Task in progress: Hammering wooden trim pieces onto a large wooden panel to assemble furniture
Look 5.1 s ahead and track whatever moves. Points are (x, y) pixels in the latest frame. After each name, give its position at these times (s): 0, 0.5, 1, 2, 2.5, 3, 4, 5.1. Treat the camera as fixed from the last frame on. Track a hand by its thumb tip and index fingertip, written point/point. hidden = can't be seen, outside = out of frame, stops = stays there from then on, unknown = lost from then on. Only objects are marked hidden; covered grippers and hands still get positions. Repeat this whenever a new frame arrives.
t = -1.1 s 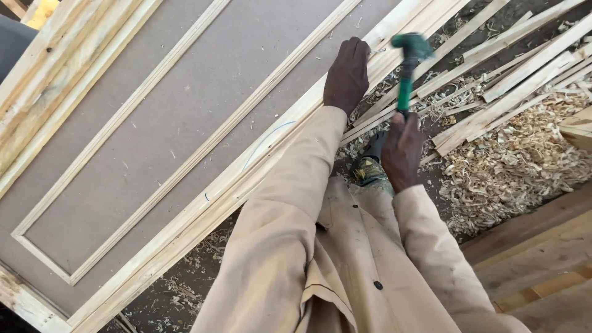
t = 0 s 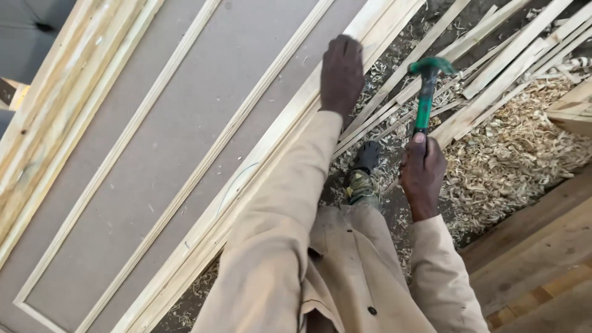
green claw hammer: (424, 111) (446, 38) (515, 6) outside outside outside outside (486, 103)
left hand: (355, 53)/(358, 48) (365, 35)/(377, 24) (366, 34)/(377, 25) outside outside outside outside (408, 18)/(410, 10)
right hand: (420, 134)/(405, 149) (438, 71)/(424, 90) (479, 58)/(461, 56) outside/(504, 31) outside outside outside/(524, 4) (493, 113)/(478, 136)

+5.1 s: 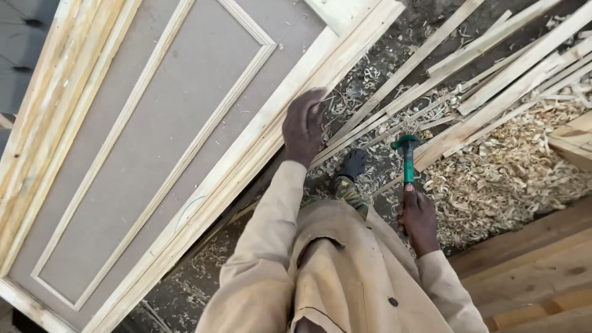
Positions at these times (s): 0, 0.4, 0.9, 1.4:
green claw hammer: (408, 172) (395, 178) (394, 224) outside
left hand: (314, 104)/(321, 93) (278, 101)/(277, 95) (284, 73)/(285, 69) (334, 272)/(331, 273)
right hand: (411, 184)/(397, 202) (398, 192)/(390, 210) (396, 241)/(388, 256) outside

